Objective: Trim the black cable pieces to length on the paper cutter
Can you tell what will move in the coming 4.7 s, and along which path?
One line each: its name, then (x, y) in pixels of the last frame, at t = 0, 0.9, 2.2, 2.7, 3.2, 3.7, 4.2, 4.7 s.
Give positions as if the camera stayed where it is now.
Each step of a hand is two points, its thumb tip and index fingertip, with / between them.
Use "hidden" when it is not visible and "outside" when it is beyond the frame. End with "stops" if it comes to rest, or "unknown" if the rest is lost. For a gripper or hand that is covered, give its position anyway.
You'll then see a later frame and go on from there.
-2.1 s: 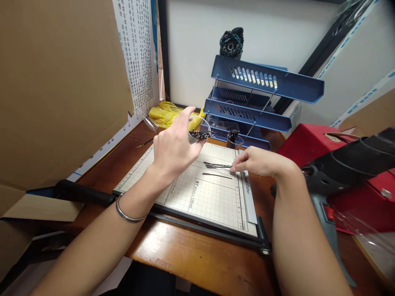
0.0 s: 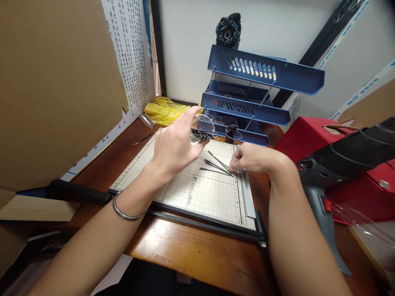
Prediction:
clear plastic cup of black cable pieces: (201, 129) (201, 128) (208, 123) (209, 123) (211, 125) (211, 125) (211, 126) (214, 127)
single black cable piece: hidden (224, 159) (224, 134) (221, 136) (221, 137) (221, 136) (222, 132) (222, 132)
left hand: (205, 139)/(201, 109) (203, 138)/(199, 101) (199, 136)/(210, 102) (200, 135)/(214, 103) (197, 137)/(216, 105) (195, 139)/(217, 108) (199, 138)/(216, 107) (201, 140)/(220, 110)
right hand: (234, 171)/(234, 172) (235, 168)/(235, 169) (243, 133)/(235, 140) (236, 135)/(233, 142) (237, 133)/(233, 140) (238, 134)/(235, 140) (235, 129)/(229, 136) unknown

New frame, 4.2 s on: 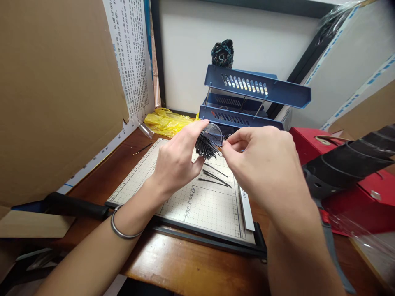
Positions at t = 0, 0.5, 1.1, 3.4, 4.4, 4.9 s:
clear plastic cup of black cable pieces: (209, 140) (211, 142) (199, 135) (205, 137) (208, 135) (206, 138)
bunch of black cable pieces: (215, 176) (215, 176) (215, 176) (215, 176) (212, 176) (213, 186)
left hand: (197, 150)/(212, 123) (199, 153)/(216, 127) (198, 146)/(196, 116) (212, 146)/(199, 133) (205, 143)/(203, 137) (218, 205)/(211, 191)

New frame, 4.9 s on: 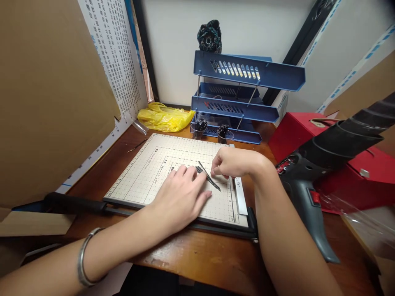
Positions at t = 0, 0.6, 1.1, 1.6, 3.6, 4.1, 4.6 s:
bunch of black cable pieces: (208, 177) (214, 174) (217, 175) (219, 175) (228, 179) stops
left hand: (211, 194)/(205, 181) (211, 185)/(208, 188) (208, 173)/(211, 178) (217, 186)/(209, 181) (238, 213)/(229, 179) (238, 218)/(234, 183) (237, 210)/(227, 177)
right hand: (216, 174)/(217, 180) (225, 161)/(225, 166) (237, 156)/(238, 156) (227, 165)/(227, 159) unknown

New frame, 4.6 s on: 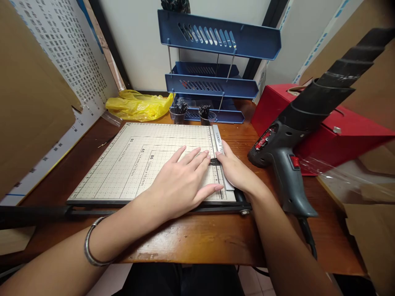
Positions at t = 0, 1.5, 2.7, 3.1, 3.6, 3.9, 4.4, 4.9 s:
left hand: (223, 187)/(211, 157) (221, 191)/(211, 162) (225, 210)/(212, 167) (225, 214)/(212, 169) (226, 214)/(213, 167) (225, 211)/(213, 166) (226, 213)/(212, 174) (225, 204)/(211, 169)

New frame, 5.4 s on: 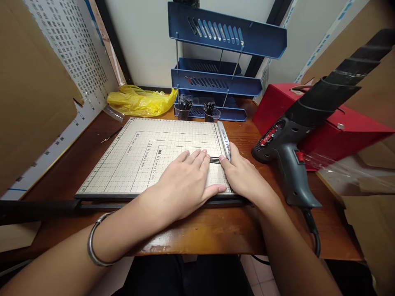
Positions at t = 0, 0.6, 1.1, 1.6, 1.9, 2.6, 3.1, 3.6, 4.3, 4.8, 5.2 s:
left hand: (226, 188)/(210, 156) (229, 192)/(210, 157) (210, 163)/(206, 165) (211, 162)/(208, 167) (212, 162)/(208, 168) (216, 167)/(210, 168) (209, 176)/(197, 166) (210, 176)/(197, 171) (192, 151)/(187, 159) stops
right hand: (223, 156)/(225, 146) (220, 155)/(221, 142) (220, 156)/(218, 159) (222, 156)/(220, 160) (225, 156)/(222, 157) (220, 157)/(222, 160) (220, 156)/(219, 155) (220, 156)/(217, 150) (220, 155)/(220, 161) stops

